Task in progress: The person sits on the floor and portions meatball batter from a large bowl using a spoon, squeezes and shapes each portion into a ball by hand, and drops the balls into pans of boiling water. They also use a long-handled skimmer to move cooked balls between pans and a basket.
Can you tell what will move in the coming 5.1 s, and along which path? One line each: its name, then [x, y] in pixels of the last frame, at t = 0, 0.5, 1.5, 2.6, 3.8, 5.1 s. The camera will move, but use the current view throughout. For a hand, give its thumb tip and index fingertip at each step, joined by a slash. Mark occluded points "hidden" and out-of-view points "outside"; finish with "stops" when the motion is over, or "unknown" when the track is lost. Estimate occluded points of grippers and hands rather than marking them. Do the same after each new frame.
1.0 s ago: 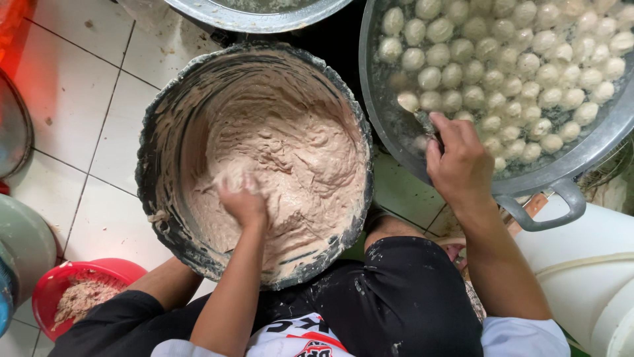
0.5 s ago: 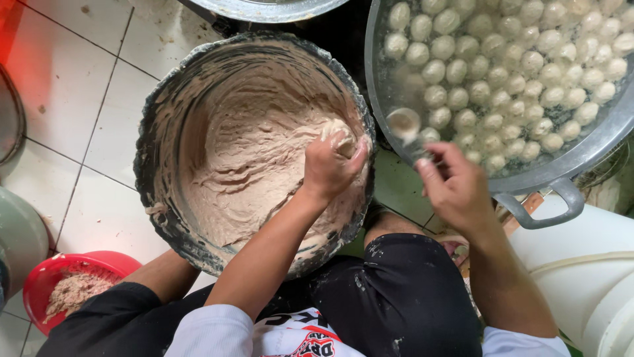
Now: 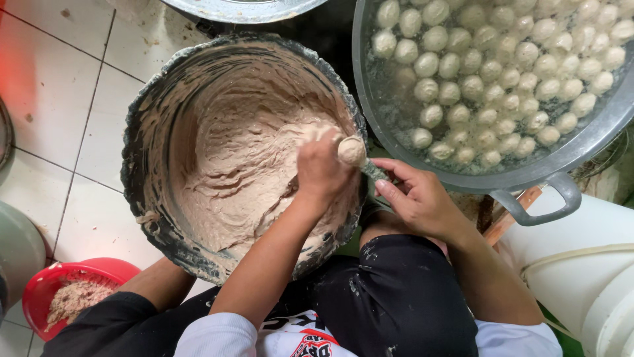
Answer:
small metal spoon with wrapped handle: [367, 166] [401, 138] [387, 152] [407, 135] [380, 157] [443, 132]
left hand: [351, 148]/[337, 144] [347, 144]/[333, 147] [352, 150]/[340, 149] [353, 147]/[342, 149] [358, 155]/[345, 154] [340, 183]/[319, 167]
right hand: [381, 183]/[374, 158] [409, 162]/[409, 134] [402, 172]/[397, 145] [414, 156]/[417, 141] [397, 175]/[390, 144] [441, 144]/[447, 120]

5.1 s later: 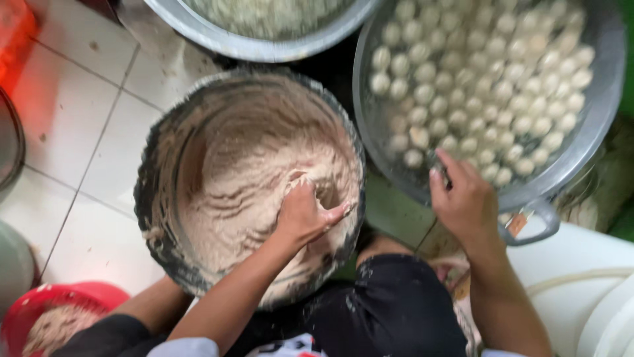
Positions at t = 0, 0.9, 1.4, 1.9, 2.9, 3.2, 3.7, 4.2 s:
small metal spoon with wrapped handle: [434, 162] [363, 184] [408, 152] [362, 192] [361, 196] [402, 158] [384, 181] [372, 190]
left hand: [339, 207]/[319, 192] [357, 176]/[346, 174] [347, 170]/[331, 174] [354, 183]/[348, 176] [352, 185]/[345, 178] [341, 179]/[336, 165] [350, 177]/[338, 180] [346, 179]/[332, 177]
right hand: [433, 173]/[437, 152] [378, 202]/[370, 176] [413, 171]/[414, 144] [375, 208]/[365, 185] [374, 214]/[364, 191] [405, 179]/[406, 153] [398, 194]/[396, 179] [384, 203]/[378, 183]

